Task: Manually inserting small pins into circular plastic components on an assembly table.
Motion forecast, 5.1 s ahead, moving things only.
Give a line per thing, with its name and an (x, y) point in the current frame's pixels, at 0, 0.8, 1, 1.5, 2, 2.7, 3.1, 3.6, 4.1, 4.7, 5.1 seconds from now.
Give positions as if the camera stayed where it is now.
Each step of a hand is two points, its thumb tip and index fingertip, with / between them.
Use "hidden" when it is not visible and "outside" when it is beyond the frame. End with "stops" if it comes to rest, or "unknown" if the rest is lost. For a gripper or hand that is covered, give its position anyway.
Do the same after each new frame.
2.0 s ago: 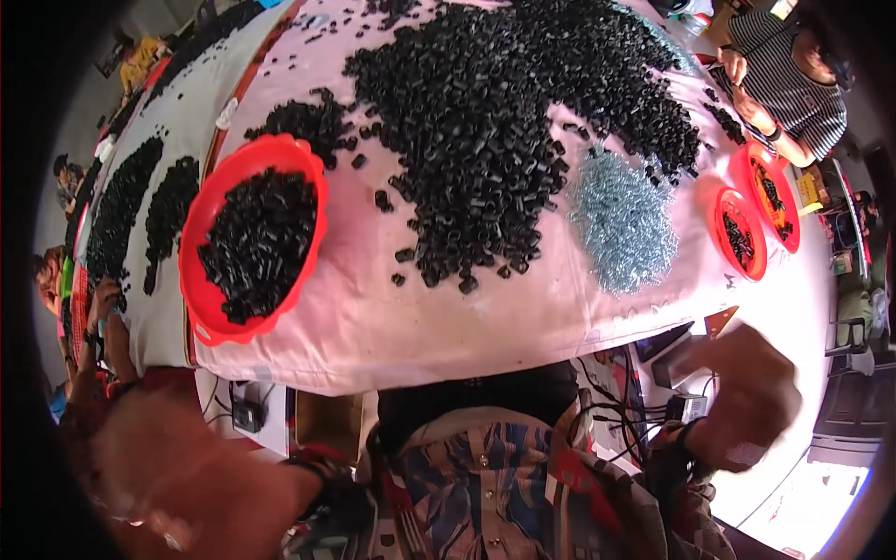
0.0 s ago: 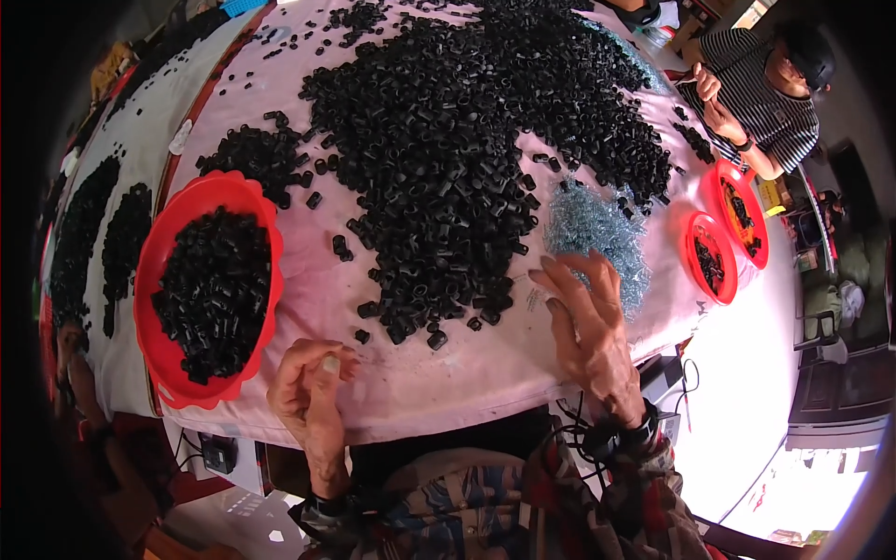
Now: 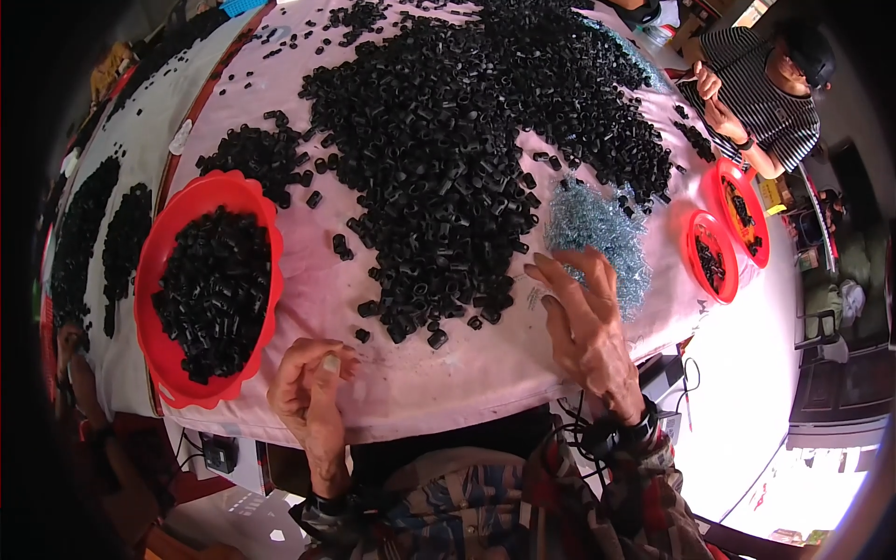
left hand: (332, 359)/(334, 346) (332, 355)/(338, 344) (334, 354)/(340, 344) (337, 353)/(343, 340) (339, 352)/(343, 341) (334, 352)/(340, 340) (321, 358)/(330, 345) (328, 356)/(337, 342) (369, 372)/(372, 358) (594, 473)/(595, 417) (593, 474)/(582, 427)
right hand: (555, 305)/(546, 261) (543, 320)/(536, 294) (546, 318)/(530, 301) (556, 325)/(538, 309) (575, 381)/(559, 370) (567, 304)/(562, 291) (597, 303)/(589, 284) (637, 283)/(634, 255) (590, 279)/(586, 255) (595, 238)/(589, 219) (556, 274)/(546, 257)

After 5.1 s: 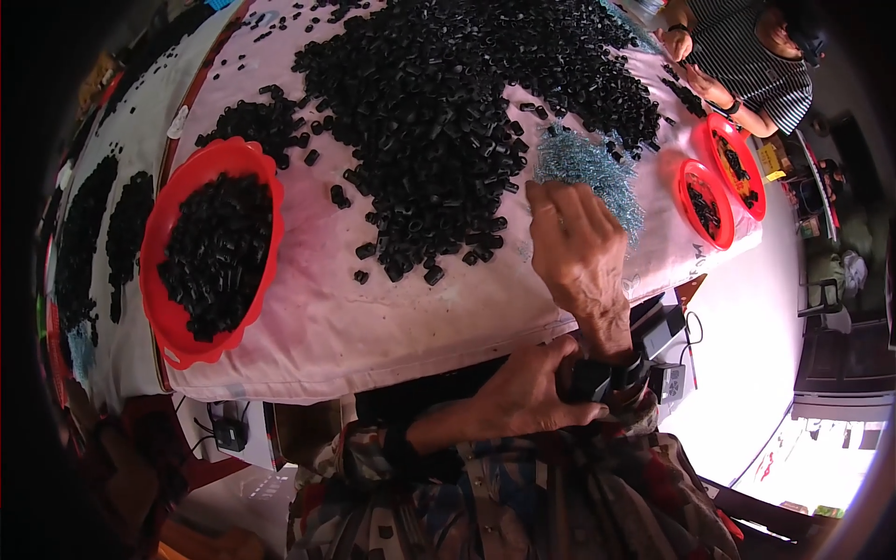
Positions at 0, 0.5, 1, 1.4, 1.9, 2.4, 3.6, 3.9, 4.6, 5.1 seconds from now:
small metal spring pin: hidden hidden hidden hidden (499, 276) (509, 278) (466, 293) (478, 297) (435, 300) (441, 314)
left hand: (598, 415)/(585, 368) (536, 402)/(538, 362) (391, 306)/(390, 298) (396, 306)/(394, 295) (404, 309)/(400, 298) (408, 309)/(407, 294) (390, 304)/(378, 281) (411, 284)/(399, 265) (422, 324)/(418, 292) (433, 336)/(431, 302)
right hand: (547, 210)/(536, 192) (555, 247)/(551, 233) (523, 274)/(516, 254) (503, 275)/(505, 258) (508, 280)/(507, 266) (519, 279)/(519, 270) (476, 298)/(472, 287) (485, 300)/(483, 287) (453, 302)/(446, 287) (455, 316)/(447, 304)

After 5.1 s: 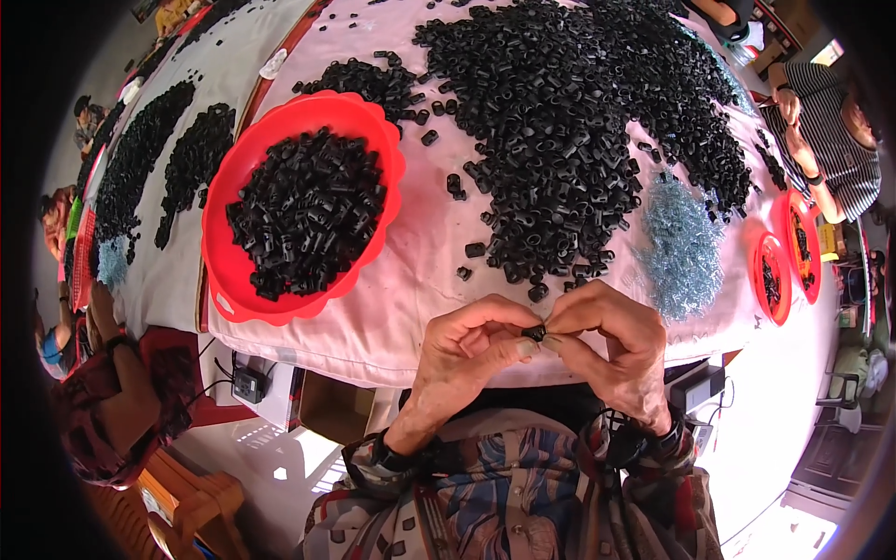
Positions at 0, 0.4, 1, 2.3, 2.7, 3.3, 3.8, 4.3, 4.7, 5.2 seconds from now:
black plastic ring component: (533, 333) (533, 332) (485, 300) (493, 297) (506, 296) (518, 304) (516, 302) (531, 311) stops
black plastic ring component: (570, 286) (570, 286) (569, 288) (521, 299) (524, 302) (546, 303) (533, 305) (549, 304) stops
left hand: (526, 350)/(534, 317) (526, 347)/(534, 316) (484, 316)/(485, 286) (489, 311)/(492, 284) (500, 311)/(505, 287) (512, 319)/(514, 297) (510, 316)/(511, 290) (523, 325)/(525, 295) stops
right hand: (555, 336)/(555, 325) (552, 337)/(553, 325) (586, 298)/(585, 285) (543, 305)/(542, 292) (534, 323)/(532, 305) (545, 315)/(549, 295) (537, 320)/(540, 299) (553, 313)/(559, 294) stops

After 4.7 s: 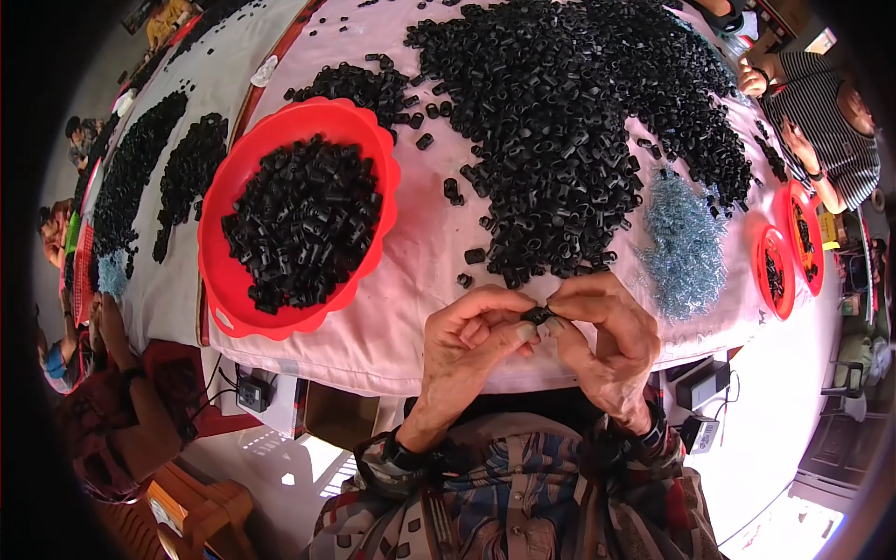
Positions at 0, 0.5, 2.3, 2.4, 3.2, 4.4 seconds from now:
left hand: (525, 330)/(529, 301) (529, 328)/(534, 301) (521, 323)/(526, 301) (521, 323)/(526, 302) (523, 314)/(525, 300) (498, 324)/(495, 303)
right hand: (552, 322)/(558, 305) (553, 320)/(560, 305) (543, 316)/(547, 297) (541, 320)/(546, 298) (532, 332)/(548, 289) (617, 297)/(620, 285)

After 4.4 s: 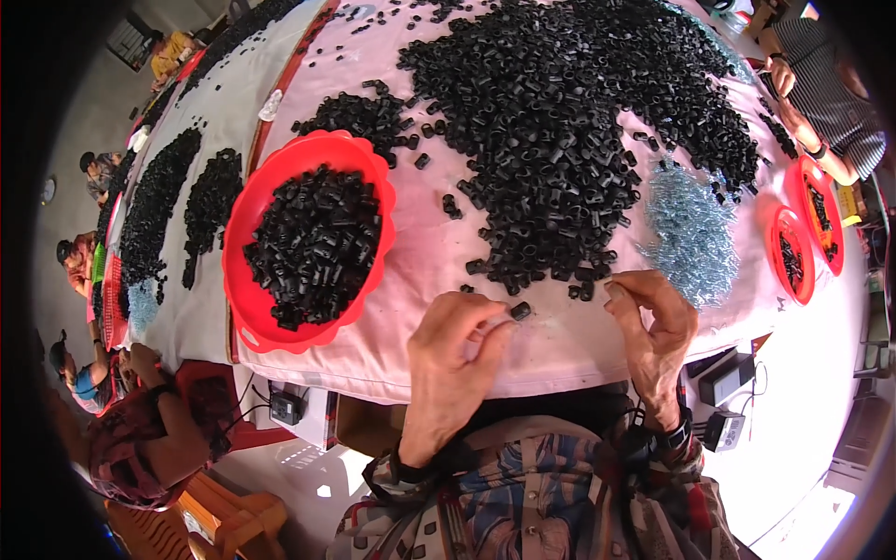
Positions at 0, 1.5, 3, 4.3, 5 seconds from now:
black plastic ring component: (519, 311) (539, 335) (448, 309) (535, 315) (544, 312)
black plastic ring component: hidden hidden (499, 307) (544, 306) (551, 303)
small metal spring pin: (608, 286) (547, 325) hidden hidden hidden
left hand: (498, 330)/(492, 311) (533, 352)/(531, 322) (452, 323)/(444, 298) (529, 328)/(530, 306) (537, 325)/(539, 303)
right hand: (617, 296)/(618, 283) (557, 335)/(554, 317) (501, 316)/(491, 297) (555, 316)/(547, 300) (558, 317)/(558, 294)

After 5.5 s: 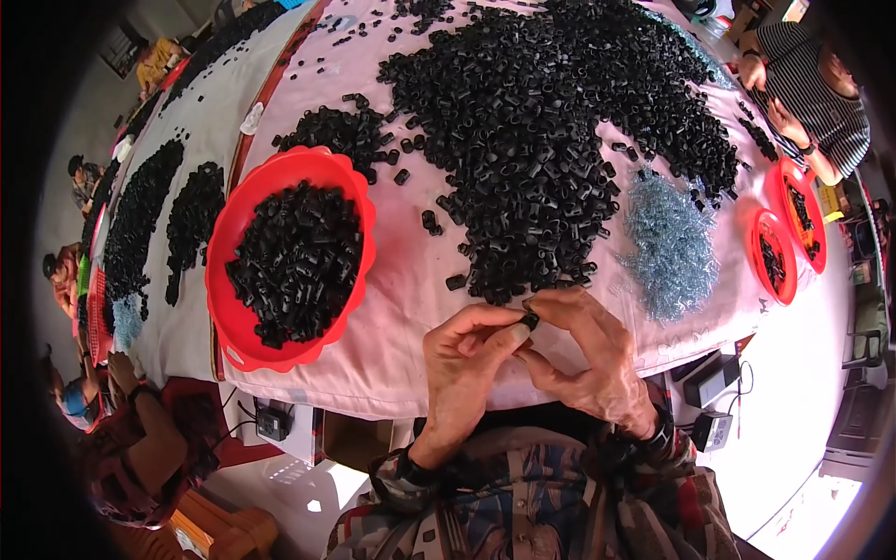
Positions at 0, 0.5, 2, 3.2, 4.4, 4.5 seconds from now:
small metal spring pin: hidden hidden (529, 324) (534, 321) (601, 297) (605, 297)
left hand: (519, 331)/(521, 313) (518, 335)/(517, 318) (441, 288)/(448, 255) (468, 336)/(466, 300) (474, 339)/(466, 320) (473, 338)/(466, 318)
right hand: (529, 348)/(539, 306) (527, 347)/(538, 307) (534, 330)/(540, 316) (543, 329)/(542, 318) (612, 308)/(606, 289) (615, 307)/(609, 287)

